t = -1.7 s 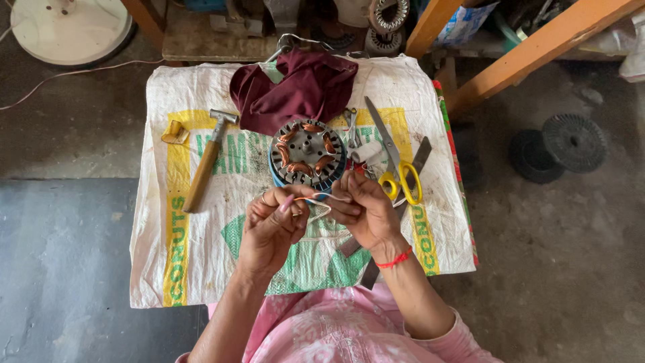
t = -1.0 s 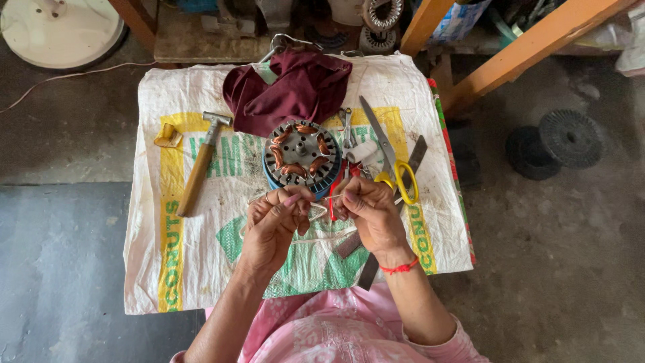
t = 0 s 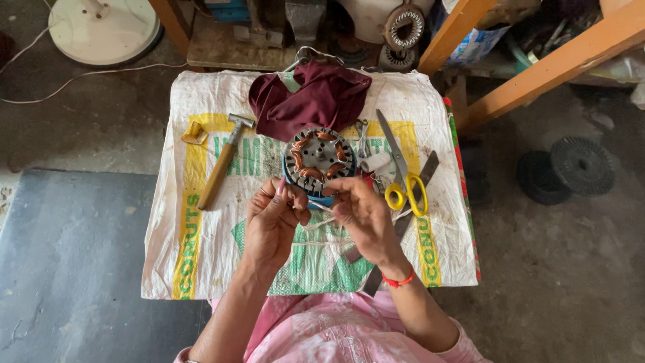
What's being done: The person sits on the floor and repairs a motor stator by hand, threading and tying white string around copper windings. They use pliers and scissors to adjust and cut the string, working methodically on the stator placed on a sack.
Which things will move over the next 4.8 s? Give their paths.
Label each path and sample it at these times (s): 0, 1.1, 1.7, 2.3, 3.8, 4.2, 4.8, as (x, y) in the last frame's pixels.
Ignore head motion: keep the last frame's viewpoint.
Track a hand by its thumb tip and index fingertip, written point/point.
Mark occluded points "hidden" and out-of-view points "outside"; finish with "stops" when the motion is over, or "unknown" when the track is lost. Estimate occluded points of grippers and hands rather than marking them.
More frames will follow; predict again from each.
long white string: (321, 209) (313, 211) (324, 224) stops
left hand: (281, 185)/(287, 195) (289, 195)/(292, 204) (296, 150)/(297, 164) (314, 150)/(318, 159) (309, 141)/(306, 137) (310, 137)/(310, 137) (319, 150)/(319, 147)
right hand: (335, 207)/(331, 193) (331, 187)/(338, 206) (386, 152)/(387, 143) (319, 164)/(319, 160) (320, 144)/(323, 145) (321, 134)/(321, 124) (315, 117)/(322, 121)

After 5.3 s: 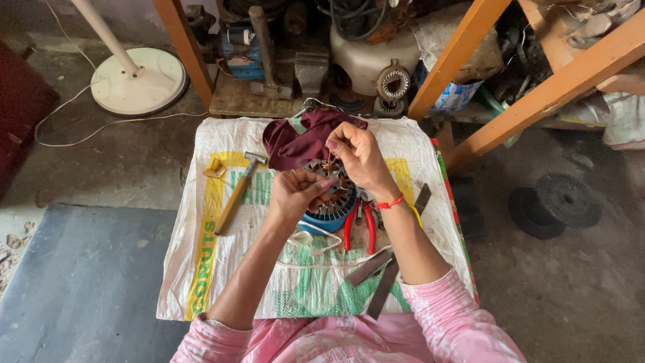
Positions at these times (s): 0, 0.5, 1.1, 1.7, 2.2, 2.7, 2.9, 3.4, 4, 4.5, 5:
short white string piece: hidden hidden hidden hidden hidden (368, 192) (359, 185) (345, 178) (345, 181) (351, 174) (339, 165)
left hand: (327, 183)/(327, 183) (321, 178)/(320, 177) (322, 181)/(321, 177) (323, 182)/(320, 183) (323, 177)/(319, 180) (321, 172)/(319, 175) (333, 174)/(331, 176) (338, 177)/(336, 179) (334, 177)/(332, 180) (326, 165)/(326, 169) (326, 167)/(327, 167)
right hand: (328, 142)/(332, 148) (336, 151)/(332, 140) (384, 200)/(384, 191) (369, 209)/(375, 206) (377, 207)/(386, 198) (371, 189)/(377, 188) (360, 182)/(364, 183) (350, 179)/(346, 174) (352, 184)/(345, 169) (349, 167)/(350, 160) (346, 159)/(344, 157)

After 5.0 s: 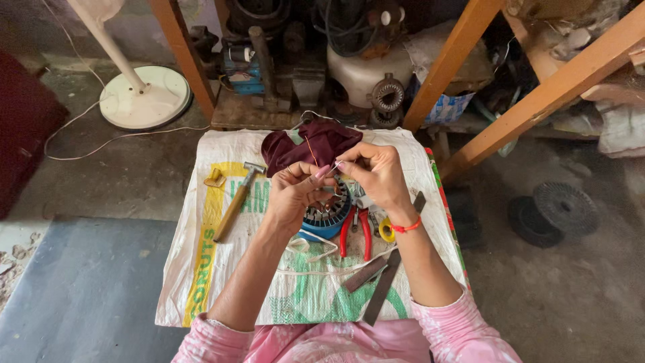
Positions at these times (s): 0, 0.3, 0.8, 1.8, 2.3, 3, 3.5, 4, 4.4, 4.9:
short white string piece: (334, 169) (333, 173) (336, 178) (342, 184) (341, 184) (337, 185) (336, 183) (333, 179) (344, 172) (340, 175)
left hand: (321, 172)/(322, 172) (322, 170)/(321, 174) (323, 172)/(323, 175) (324, 174)/(324, 177) (326, 172)/(327, 175) (327, 174)/(327, 177) (327, 174)/(327, 180) (324, 175)/(324, 183) (309, 175)/(301, 165) (327, 186)/(329, 182)
right hand: (340, 164)/(338, 162) (336, 172)/(336, 171) (334, 178)/(338, 180) (348, 184)/(352, 184) (347, 185)/(351, 184) (339, 188)/(339, 180) (338, 187)/(342, 187) (338, 178)/(343, 180) (348, 171)/(348, 177) (344, 174)/(345, 181)

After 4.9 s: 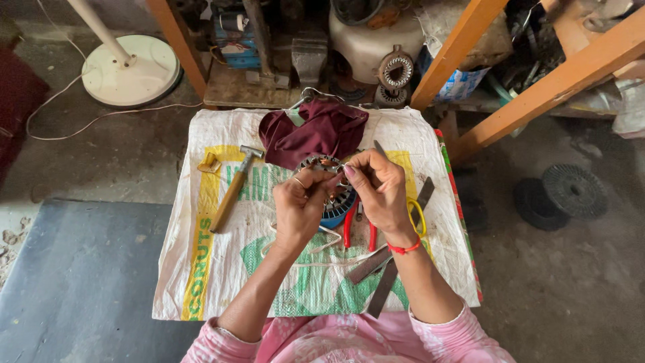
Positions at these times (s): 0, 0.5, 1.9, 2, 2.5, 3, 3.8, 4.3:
left hand: (328, 180)/(331, 175) (324, 183)/(324, 179) (320, 193)/(328, 174) stops
right hand: (347, 167)/(349, 175) (348, 171)/(342, 168) (345, 179)/(346, 181) stops

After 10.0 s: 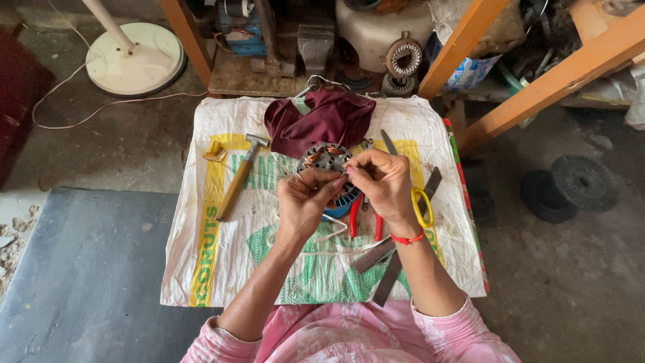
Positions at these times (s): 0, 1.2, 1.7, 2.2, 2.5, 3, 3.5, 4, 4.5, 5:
short white string piece: (347, 171) (346, 172) (343, 172) (340, 167) (340, 175) (352, 172) (352, 171) (351, 170) (348, 172) (333, 176)
left hand: (339, 181)/(340, 177) (333, 186)/(334, 182) (328, 185)/(328, 181) (327, 186)/(329, 181) (332, 187)/(334, 184) (337, 188)/(336, 183) (334, 184)/(336, 181) (329, 182)/(333, 180) (324, 174)/(327, 180) (324, 173)/(327, 179)
right hand: (350, 169)/(349, 169) (354, 169)/(346, 162) (347, 163)/(348, 167) (349, 159)/(352, 167) (343, 172)/(343, 176) (345, 173)/(343, 175) (346, 174)/(343, 175) (342, 171)/(339, 172) (336, 172)/(339, 167) (334, 181)/(338, 174)

